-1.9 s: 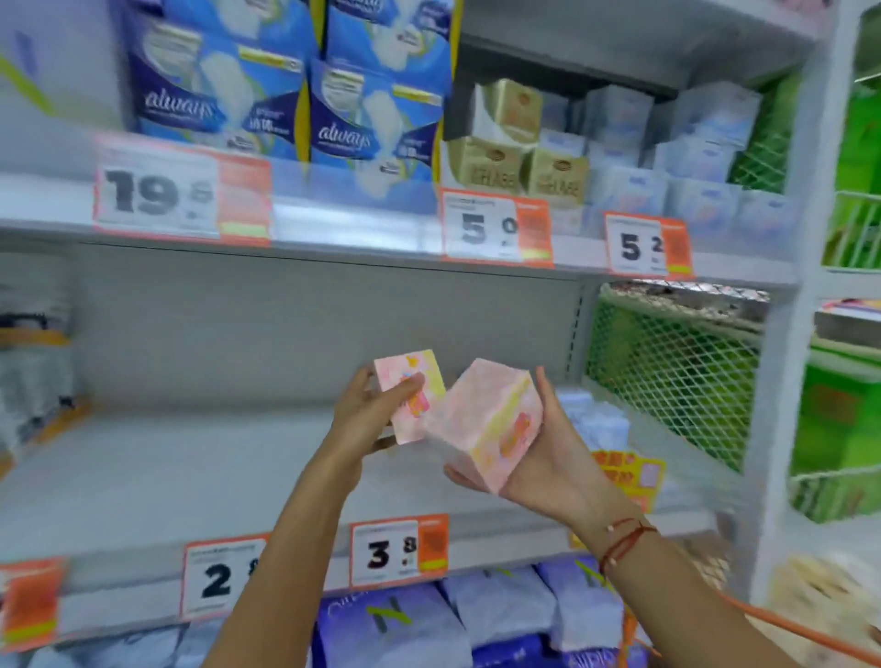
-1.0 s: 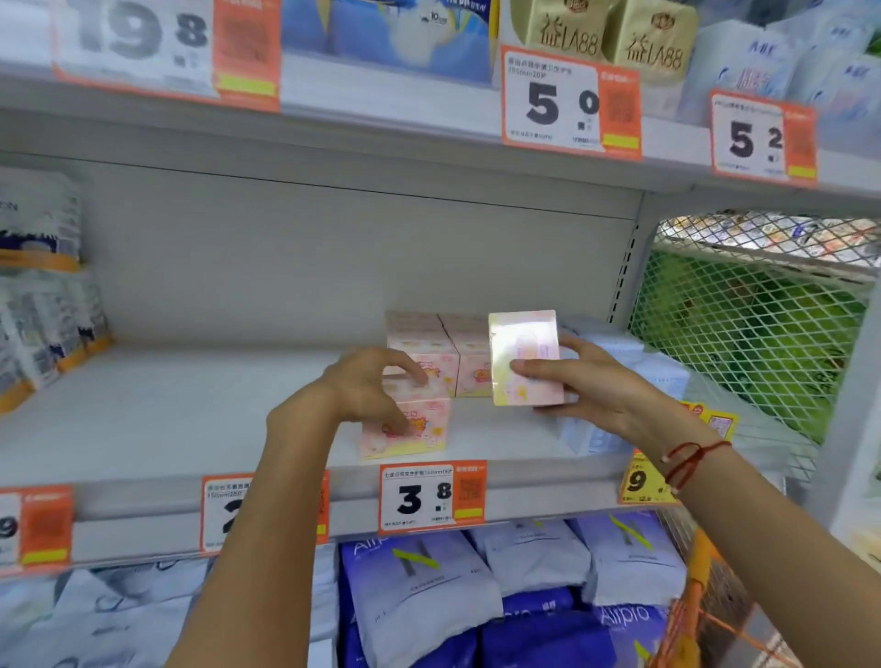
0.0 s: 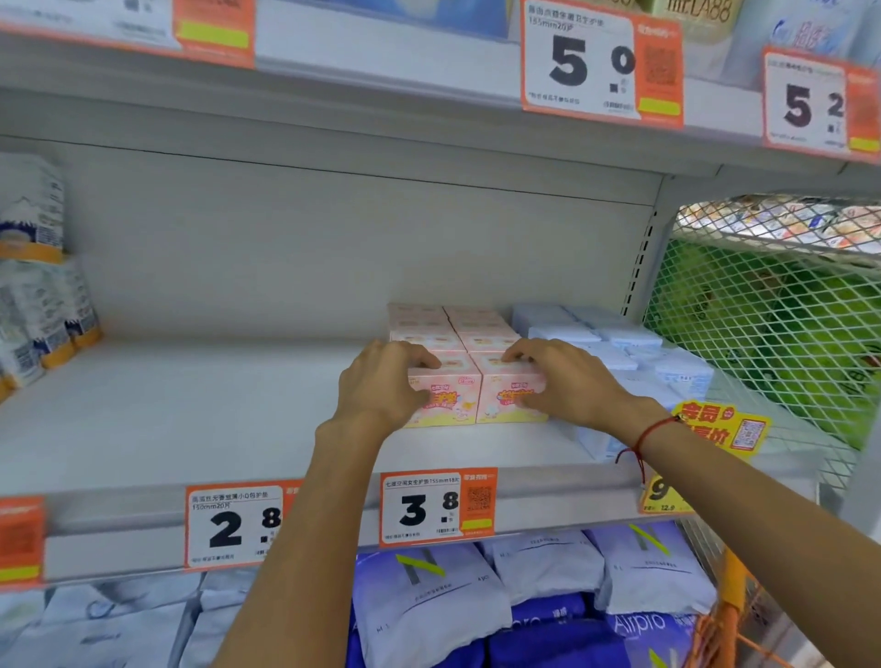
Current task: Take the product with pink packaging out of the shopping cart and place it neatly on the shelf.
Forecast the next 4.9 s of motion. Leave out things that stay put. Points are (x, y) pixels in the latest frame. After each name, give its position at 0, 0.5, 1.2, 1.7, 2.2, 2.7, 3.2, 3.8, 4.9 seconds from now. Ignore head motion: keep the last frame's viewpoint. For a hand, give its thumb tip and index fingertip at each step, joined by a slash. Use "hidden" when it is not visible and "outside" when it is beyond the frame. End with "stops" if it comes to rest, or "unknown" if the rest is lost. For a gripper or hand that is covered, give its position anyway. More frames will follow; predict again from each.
pink box: hidden hidden outside outside outside (837, 595) (524, 359) (417, 359) (350, 414)
pink box: hidden hidden hidden outside outside outside (701, 372) (551, 349) (510, 423)
left hand: (430, 390)/(435, 356) (434, 392)/(436, 354) (840, 630)/(836, 610) outside outside outside/(824, 505) (515, 309)/(528, 331) (428, 307)/(413, 311) (330, 372)/(282, 406)
right hand: (515, 392)/(504, 350) (516, 394)/(502, 352) outside outside outside outside (737, 411)/(685, 383) (558, 370)/(571, 352) (507, 435)/(496, 377)

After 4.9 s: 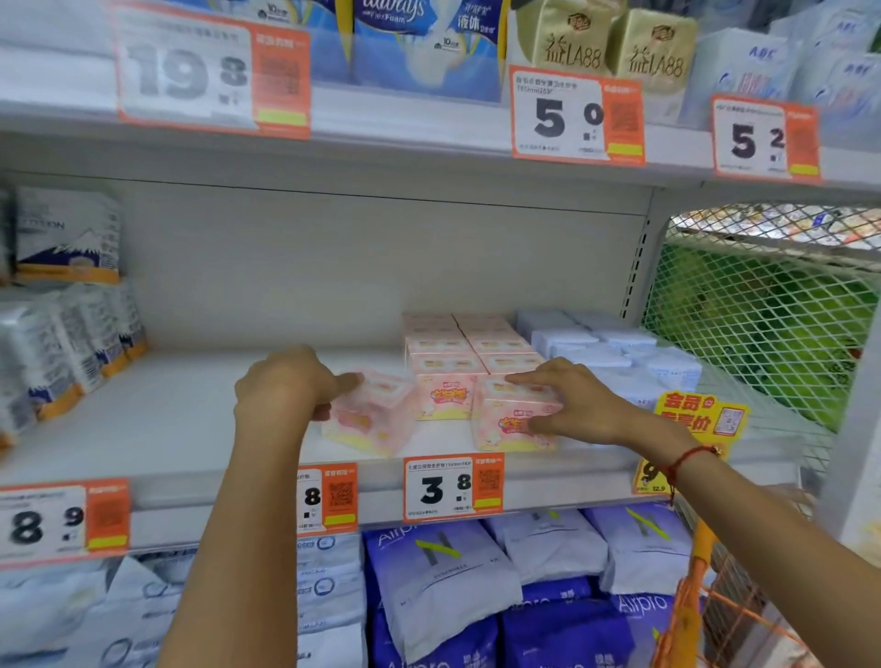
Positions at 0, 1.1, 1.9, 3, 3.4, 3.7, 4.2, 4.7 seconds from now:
pink box: (372, 412) (466, 414) (458, 414) stops
pink box: (515, 415) (539, 412) stops
pink box: outside outside outside outside outside outside (751, 410) (449, 304)
pink box: outside outside outside outside outside outside outside (632, 325)
left hand: (356, 373)/(316, 402) (448, 403)/(456, 368) (572, 398)/(558, 362) outside outside outside/(772, 656) (752, 373)/(722, 391) (465, 342)/(437, 277)
right hand: (512, 426)/(502, 375) (542, 414)/(521, 372) (713, 475)/(690, 457) outside outside unknown

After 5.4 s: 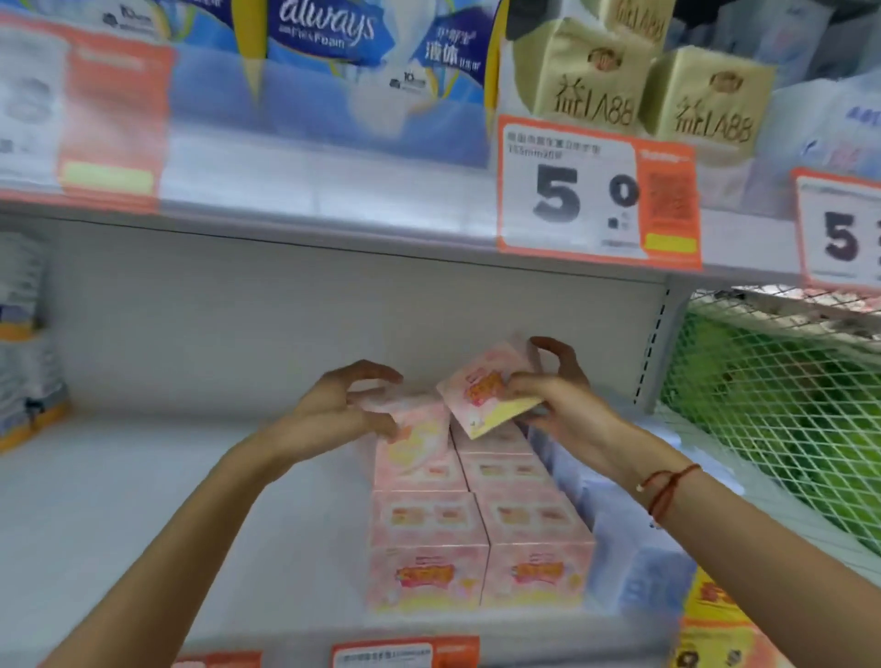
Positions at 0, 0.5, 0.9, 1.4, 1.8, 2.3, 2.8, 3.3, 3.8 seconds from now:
pink box: (410, 428) (412, 423) (418, 409) (408, 383) (417, 375) (412, 373) stops
pink box: (490, 388) (515, 409) (505, 418) (475, 386) (474, 378) stops
left hand: (405, 430)/(409, 380) (363, 381)/(414, 349) (403, 403)/(401, 365) (388, 378)/(389, 350) (398, 366)/(404, 342) (398, 370)/(401, 343) (406, 374)/(396, 331) (634, 596)/(645, 569) outside
right hand: (499, 392)/(521, 342) (519, 418)/(524, 348) (515, 431)/(521, 379) (483, 391)/(494, 357) (481, 380)/(478, 348) (473, 380)/(474, 344) (499, 387)/(495, 366) outside unknown

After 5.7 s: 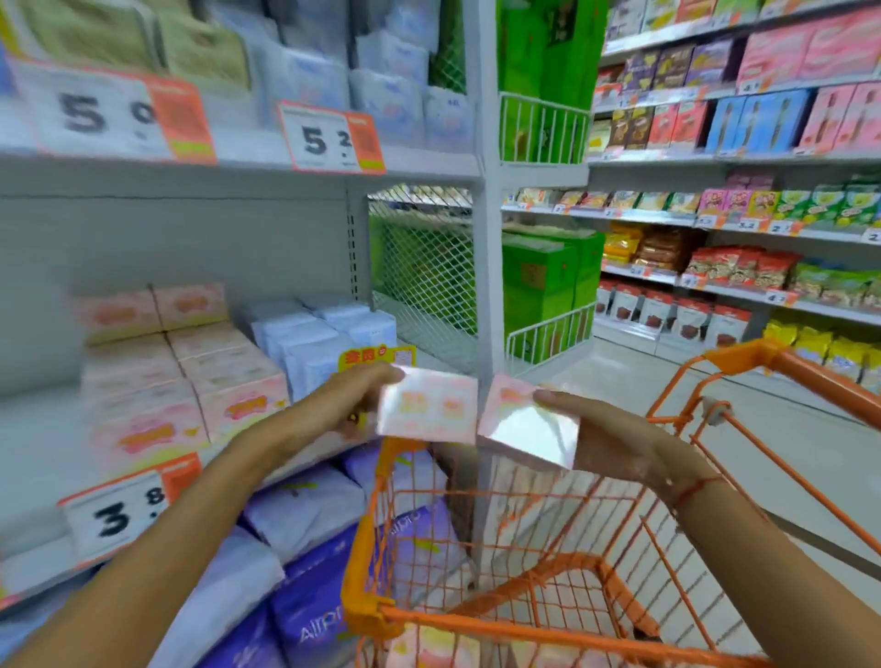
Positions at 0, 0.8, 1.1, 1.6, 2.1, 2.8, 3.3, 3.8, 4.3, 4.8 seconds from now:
pink box: (428, 405) (67, 331) (52, 350) (102, 358) (85, 362) (74, 354) (73, 369) (9, 323) (58, 325) (82, 341)
pink box: (529, 424) (179, 300) (165, 332) (185, 334) (155, 329) (145, 313) (145, 313) (145, 313) (145, 313) (149, 281)
left hand: (404, 379)/(409, 388) (114, 324)/(54, 317) (97, 349)/(44, 341) (56, 383)/(85, 339) (94, 362)/(84, 333) (43, 355)/(55, 342) (10, 331)/(45, 380) (45, 311)/(48, 317) (78, 329)/(31, 264) (112, 292)/(85, 271)
right hand: (539, 409)/(510, 411) (198, 299)/(223, 286) (184, 355)/(206, 308) (245, 336)/(220, 314) (196, 319)/(200, 317) (97, 355)/(71, 303) (107, 371)/(71, 323) (77, 341)/(40, 303) (208, 287)/(180, 268) (208, 318)/(195, 266)

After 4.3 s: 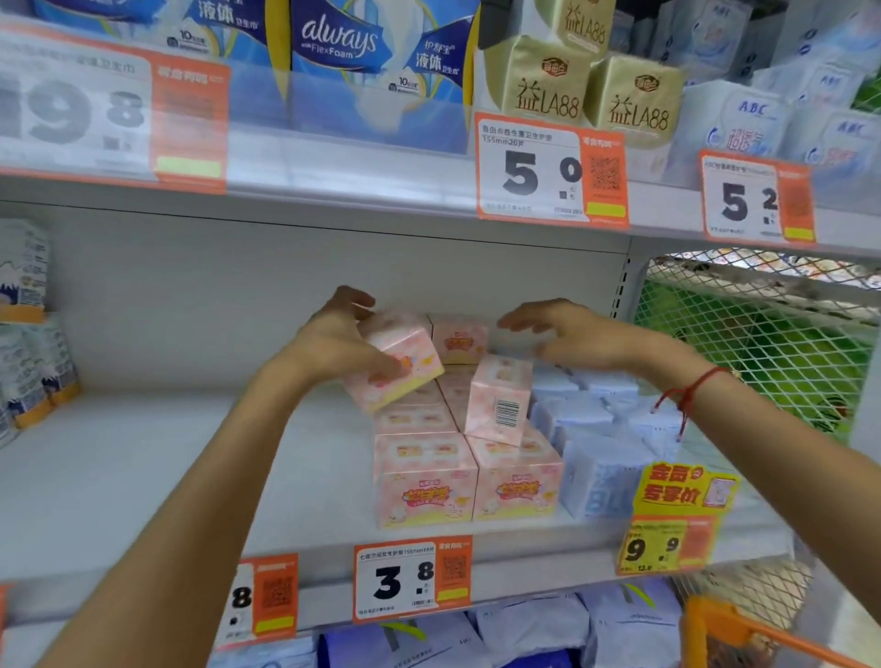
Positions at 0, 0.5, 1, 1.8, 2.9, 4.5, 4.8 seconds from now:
pink box: (392, 365) (396, 378) (393, 355) (401, 385) (413, 356) hidden (412, 351)
pink box: (500, 398) (486, 346) (518, 372) (537, 366) (475, 356) stops
left hand: (402, 369)/(379, 300) (427, 335)/(405, 307) (511, 356)/(511, 364) (452, 367)/(446, 306) (412, 354)/(415, 319) outside outside
right hand: (519, 351)/(492, 322) (498, 377)/(495, 319) (516, 401)/(537, 344) (522, 359)/(518, 309) (494, 360)/(491, 334) outside outside

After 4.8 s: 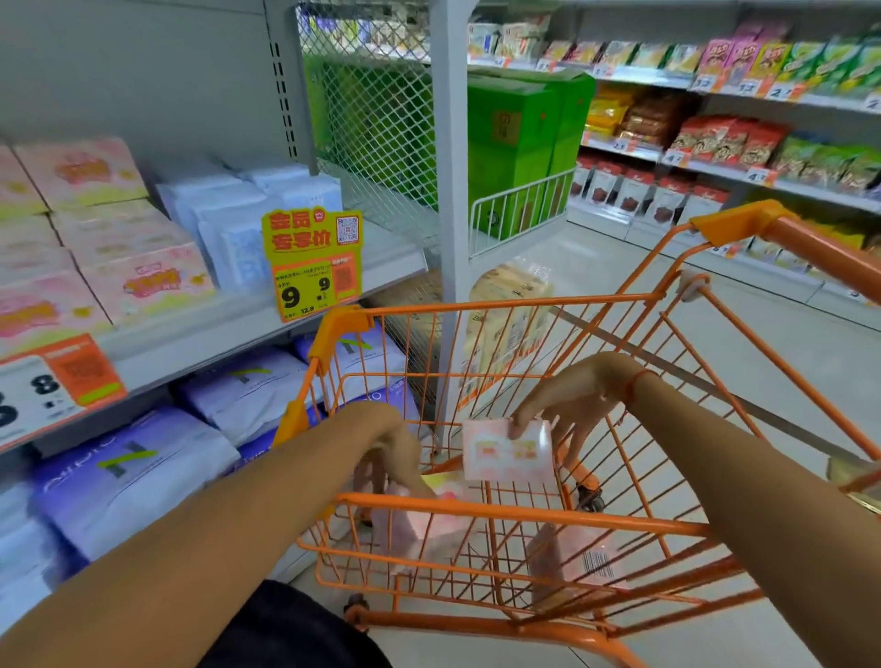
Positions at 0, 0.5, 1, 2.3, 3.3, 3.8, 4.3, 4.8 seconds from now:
pink box: (424, 511) (423, 379) (266, 255) outside outside stops
pink box: (507, 453) (474, 328) (405, 216) (120, 155) (56, 156) (34, 159) (103, 140) (111, 180)
left hand: (431, 490)/(399, 473) (439, 381)/(423, 336) (269, 251)/(260, 195) outside (64, 235)/outside outside/(21, 146) (72, 164)/(66, 119) (81, 174)/(72, 124)
right hand: (517, 436)/(509, 438) (482, 312)/(474, 333) (425, 223)/(404, 230) (126, 145)/(131, 158) (93, 139)/(53, 199) (92, 223)/(32, 107) (109, 164)/(141, 67) (109, 202)/(167, 206)

